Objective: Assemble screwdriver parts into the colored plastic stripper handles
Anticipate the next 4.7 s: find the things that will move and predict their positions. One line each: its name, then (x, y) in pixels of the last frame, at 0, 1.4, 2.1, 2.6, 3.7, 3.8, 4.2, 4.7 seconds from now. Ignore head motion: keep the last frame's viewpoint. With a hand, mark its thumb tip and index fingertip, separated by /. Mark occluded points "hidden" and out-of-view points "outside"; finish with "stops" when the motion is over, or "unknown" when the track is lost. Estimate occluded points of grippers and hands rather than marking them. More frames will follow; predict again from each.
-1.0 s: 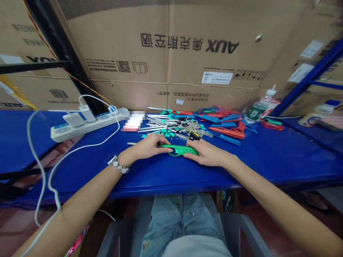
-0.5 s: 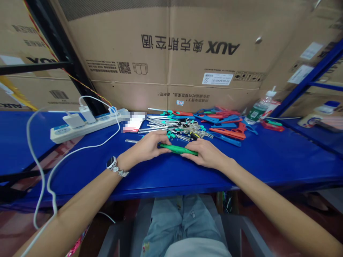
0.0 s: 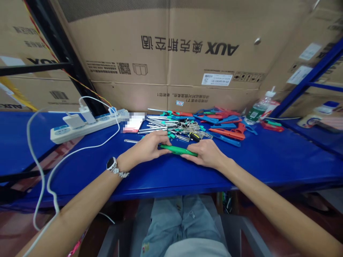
green handle cover half: (180, 150) (177, 152) (178, 151) (177, 151) (195, 119) (192, 129) (184, 138) (182, 139)
left hand: (173, 150)/(170, 150) (172, 157)/(169, 154) (175, 159)/(173, 150) (174, 160)/(171, 151) (179, 157)/(179, 151) (177, 156)/(176, 151) (175, 155)/(175, 148) (176, 156)/(175, 153)
right hand: (181, 155)/(194, 157) (182, 156)/(188, 155) (177, 156)/(179, 151) (177, 156)/(178, 151) (196, 127)/(195, 131) (189, 134)/(189, 132) (185, 142)/(183, 133) (187, 154)/(180, 151)

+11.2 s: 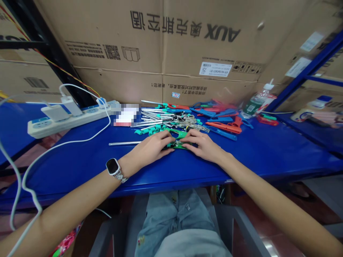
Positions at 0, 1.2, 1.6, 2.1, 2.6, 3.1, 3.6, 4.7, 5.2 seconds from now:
green handle body with metal tube: (178, 145) (177, 145) (177, 145) (176, 145) (175, 145) (175, 146) (175, 146) (167, 146) (166, 146)
left hand: (173, 149)/(176, 143) (174, 149)/(176, 143) (174, 150)/(175, 142) (166, 143)/(168, 141) (164, 140)/(167, 141) (170, 142)/(170, 143) (169, 141)/(169, 144) (155, 147)/(159, 146) (148, 147)/(151, 143)
right hand: (183, 146)/(178, 143) (186, 149)/(177, 143) (185, 149)/(176, 143) (184, 149)/(178, 144) (184, 149)/(177, 144) (184, 149)/(177, 144) (185, 150)/(177, 144) (169, 149)/(167, 146) (164, 146)/(165, 143)

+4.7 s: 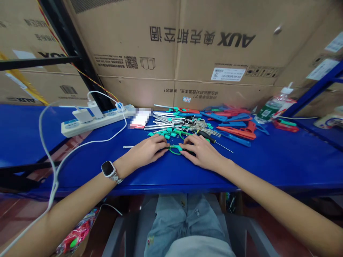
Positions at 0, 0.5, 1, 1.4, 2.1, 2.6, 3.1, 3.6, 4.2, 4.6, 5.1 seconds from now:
green handle body with metal tube: (179, 149) (177, 149) (172, 148) (174, 148) (175, 149) (174, 149) (176, 146) (176, 146) (175, 147) (176, 147) (184, 150)
left hand: (167, 149)/(170, 149) (161, 149)/(163, 145) (160, 146)/(162, 147) (164, 146)/(166, 146) (163, 150)/(168, 150) (161, 149)/(165, 151) (162, 145)/(166, 149) (161, 146)/(169, 144) (162, 146)/(169, 147) (162, 148)/(170, 146) (169, 137)/(173, 137)
right hand: (181, 152)/(179, 148) (176, 149)/(176, 146) (167, 148)/(166, 150) (168, 150)/(168, 149) (169, 151)/(166, 147) (168, 150)/(165, 148) (168, 146)/(168, 149) (169, 145)/(167, 148) (171, 147)/(170, 149) (174, 147)/(171, 144) (191, 137)/(189, 134)

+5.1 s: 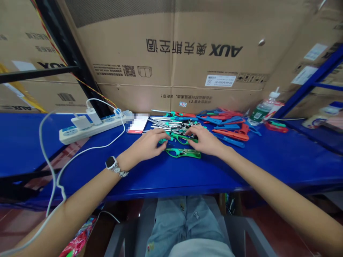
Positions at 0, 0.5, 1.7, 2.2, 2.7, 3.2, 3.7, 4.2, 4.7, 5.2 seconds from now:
green handle body with metal tube: (183, 153) (183, 153) (183, 153) (181, 153) (183, 154) (184, 154) (184, 150) (181, 144) (155, 142) (168, 131)
green handle cover half: (185, 139) (187, 137) (181, 151) (182, 150) (184, 151) (185, 151) (185, 148) (183, 142) (154, 143) (168, 130)
left hand: (167, 142)/(170, 141) (170, 135)/(173, 136) (169, 145)/(172, 142) (180, 158)/(180, 150) (180, 158)/(178, 150) (179, 158)/(179, 150) (180, 154)/(179, 142) (180, 122)/(183, 132) (175, 126)/(170, 131) (174, 133)/(173, 135)
right hand: (188, 140)/(186, 138) (189, 142)/(184, 138) (183, 155)/(177, 151) (183, 155)/(179, 151) (187, 156)/(183, 150) (186, 157)/(184, 149) (185, 155)/(190, 157) (181, 150)/(183, 153) (177, 137)/(178, 137) (183, 122)/(185, 125)

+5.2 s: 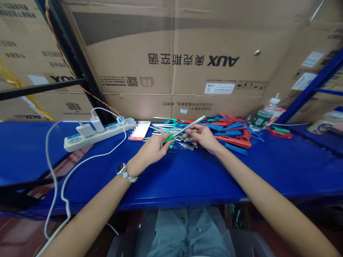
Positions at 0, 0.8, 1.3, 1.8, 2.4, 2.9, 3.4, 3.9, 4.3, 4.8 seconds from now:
green handle body with metal tube: (168, 139) (170, 144) (176, 145) (177, 148) (188, 143) (178, 159) (184, 156) (184, 156) (184, 156) (180, 156)
green handle cover half: (168, 138) (170, 144) (176, 144) (177, 148) (189, 143) (179, 157) (185, 154) (185, 154) (185, 154) (181, 154)
black and yellow screwdriver: hidden hidden hidden hidden hidden (212, 149) (205, 146) (191, 123) (196, 128) (208, 124)
left hand: (174, 141)/(173, 143) (172, 148)/(168, 151) (176, 149)/(177, 138) (179, 152)/(183, 140) (180, 130)/(184, 140) (182, 141)/(174, 148) (192, 143)/(189, 146) (174, 136)/(171, 140) (177, 143)/(174, 145) (179, 160)/(173, 155)
right hand: (184, 130)/(186, 132) (200, 130)/(201, 130) (177, 145)/(180, 144) (178, 148)/(181, 146) (184, 150)/(181, 151) (183, 163)/(181, 156) (204, 150)/(205, 146) (183, 128)/(190, 126) (185, 132)/(188, 126) (195, 127)/(203, 123)

